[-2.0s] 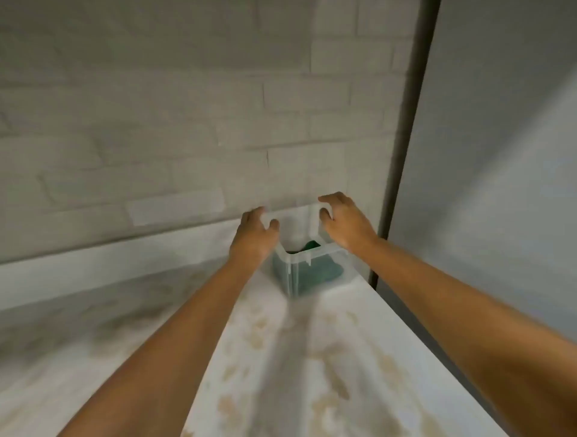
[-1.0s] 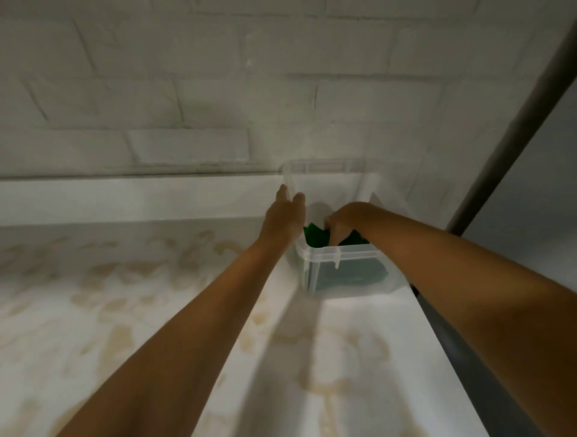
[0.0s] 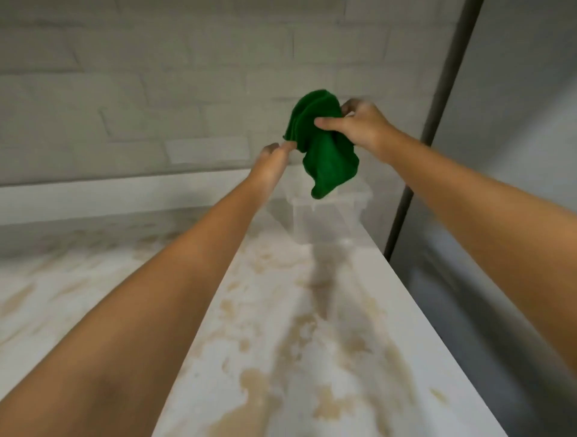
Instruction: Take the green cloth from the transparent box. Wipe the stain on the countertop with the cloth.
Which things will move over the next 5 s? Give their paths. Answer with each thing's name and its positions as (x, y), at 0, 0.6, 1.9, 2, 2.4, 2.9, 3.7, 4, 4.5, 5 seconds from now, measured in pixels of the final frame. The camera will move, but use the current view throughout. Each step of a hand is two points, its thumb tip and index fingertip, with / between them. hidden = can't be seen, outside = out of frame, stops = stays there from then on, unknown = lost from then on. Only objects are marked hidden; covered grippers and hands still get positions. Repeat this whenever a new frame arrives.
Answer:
green cloth: (323, 144) (375, 341) (426, 397) (404, 371) (354, 422) (370, 393) (381, 363) (320, 377) (343, 362) (373, 419)
left hand: (295, 140)/(281, 144) (353, 309)/(342, 290) (291, 383)/(285, 351) (285, 387)/(281, 356) (316, 366)/(309, 332) (421, 402)/(387, 341) (414, 356)/(394, 322) (344, 364)/(324, 331) (367, 350)/(350, 319) (408, 407)/(374, 360)
right hand: (312, 120)/(328, 120) (377, 287)/(405, 291) (404, 387)/(395, 342) (384, 358)/(384, 326) (367, 389)/(358, 353) (442, 345)/(435, 350) (448, 348)/(433, 356) (449, 350)/(433, 355) (450, 348)/(433, 353) (448, 350)/(434, 358)

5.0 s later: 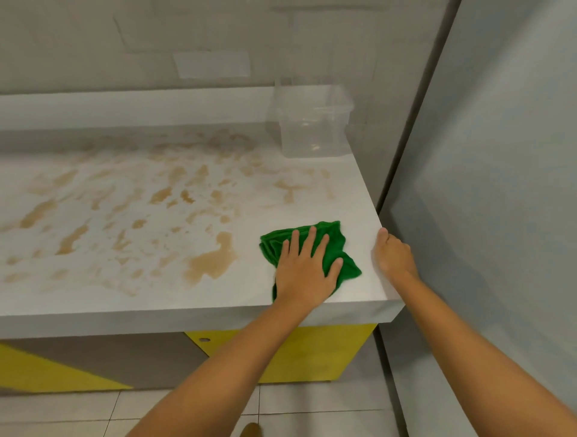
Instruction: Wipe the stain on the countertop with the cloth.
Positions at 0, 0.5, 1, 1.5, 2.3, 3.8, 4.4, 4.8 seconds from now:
green cloth: (308, 258) (245, 258) (246, 247) (232, 262) (192, 261) (138, 265) (124, 274) (68, 289)
left hand: (338, 255)/(323, 229) (269, 252)/(257, 230) (266, 240)/(259, 220) (254, 257)/(249, 233) (210, 256)/(213, 233) (156, 258)/(159, 234) (144, 267)/(148, 241) (91, 278)/(94, 252)
right hand: (387, 230)/(380, 242) (330, 247)/(332, 234) (325, 249)/(330, 243) (291, 246)/(294, 228) (267, 251)/(280, 245) (194, 262)/(203, 251) (194, 267)/(203, 254) (198, 263)/(202, 248)

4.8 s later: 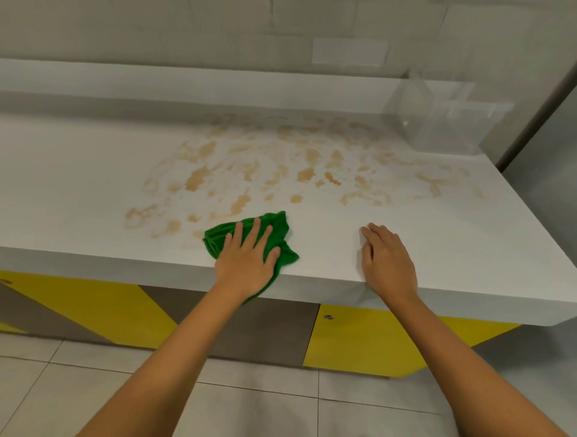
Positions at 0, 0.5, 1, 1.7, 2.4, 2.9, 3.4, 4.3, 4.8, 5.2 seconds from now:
green cloth: (251, 251) (252, 238) (269, 240) (240, 248) (194, 243) (144, 236) (161, 225) (127, 222) (191, 225) (181, 226)
left hand: (276, 244)/(268, 220) (274, 231)/(268, 209) (293, 235)/(288, 212) (269, 243)/(253, 219) (221, 237)/(213, 212) (164, 228)/(166, 208) (179, 219)/(182, 198) (148, 212)/(143, 194) (211, 210)/(207, 193) (84, 220)/(90, 205)
right hand: (370, 243)/(366, 229) (369, 242)/(366, 229) (320, 230)/(316, 215) (305, 239)/(301, 235) (291, 231)/(289, 220) (263, 236)/(266, 225) (262, 237)/(263, 226) (261, 239)/(264, 228) (259, 238)/(264, 229) (172, 207)/(186, 192)

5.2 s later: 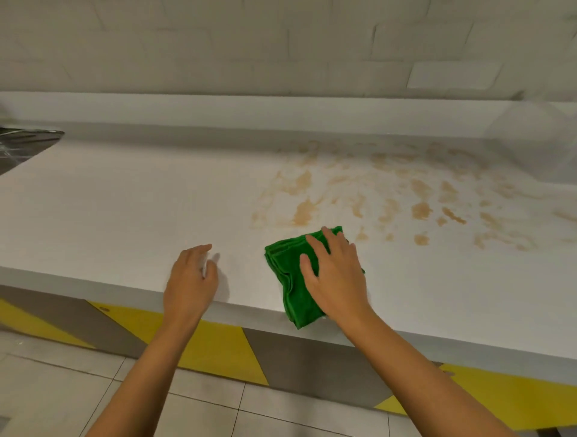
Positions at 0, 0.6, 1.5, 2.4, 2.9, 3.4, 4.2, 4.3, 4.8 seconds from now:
green cloth: (311, 272) (297, 256) (259, 270) (293, 238) (283, 242) (314, 267) (357, 259) (383, 253) (358, 255)
left hand: (209, 261)/(210, 244) (160, 256)/(163, 243) (164, 245)/(165, 236) (225, 240)/(217, 224) (228, 236)/(220, 228) (248, 230)/(238, 213) (285, 241)/(267, 217) (284, 241)/(267, 216) (280, 242)/(266, 217)
right hand: (305, 252)/(311, 233) (277, 245)/(282, 235) (230, 265)/(236, 255) (273, 228)/(277, 229) (266, 231)/(271, 231) (297, 254)/(304, 248) (338, 243)/(343, 237) (364, 236)/(373, 232) (338, 239)/(342, 234)

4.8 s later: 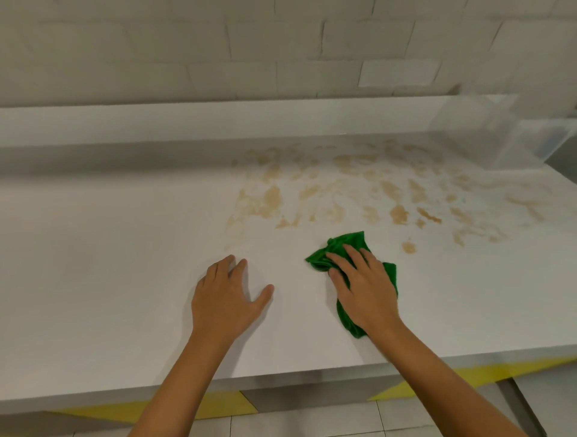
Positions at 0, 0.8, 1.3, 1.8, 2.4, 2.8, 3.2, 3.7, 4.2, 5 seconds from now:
green cloth: (356, 278) (421, 275) (403, 279) (393, 249) (459, 253) (475, 271) (432, 247) (469, 267) (471, 270) (537, 246)
left hand: (272, 285)/(244, 252) (293, 275)/(270, 244) (336, 274)/(304, 241) (331, 272)/(305, 241) (370, 262)/(344, 238) (376, 266)/(344, 240) (384, 267)/(345, 240) (370, 261)/(347, 234) (364, 272)/(338, 257) (451, 254)/(406, 230)
right hand: (333, 267)/(331, 256) (397, 259)/(396, 250) (380, 265)/(372, 259) (375, 239)/(377, 237) (437, 242)/(439, 241) (456, 255)/(441, 250) (413, 240)/(416, 235) (450, 253)/(454, 248) (451, 255)/(443, 245) (520, 234)/(503, 228)

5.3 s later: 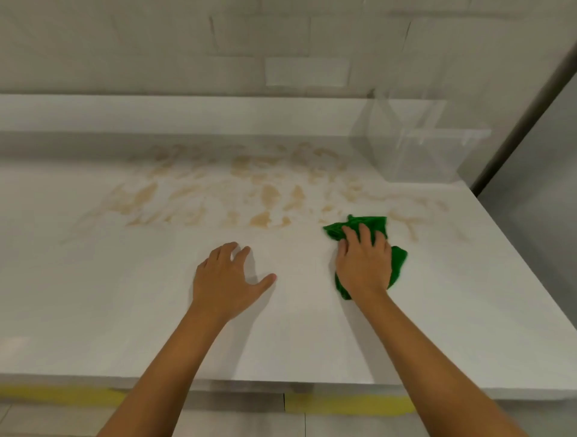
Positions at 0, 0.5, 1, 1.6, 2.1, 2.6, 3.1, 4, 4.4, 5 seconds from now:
green cloth: (365, 253) (419, 255) (415, 275) (412, 278) (420, 254) (472, 257) (427, 278) (451, 244) (396, 230) (406, 228)
left hand: (275, 270)/(249, 240) (276, 269)/(251, 239) (277, 267)/(251, 240) (335, 269)/(299, 237) stops
right hand: (345, 240)/(350, 236) (399, 240)/(401, 238) (395, 261)/(389, 252) (392, 262)/(386, 256) (400, 237)/(404, 227) (453, 245)/(451, 235) (409, 270)/(392, 262) (430, 233)/(422, 222) (377, 219)/(370, 210) (387, 216)/(383, 204)

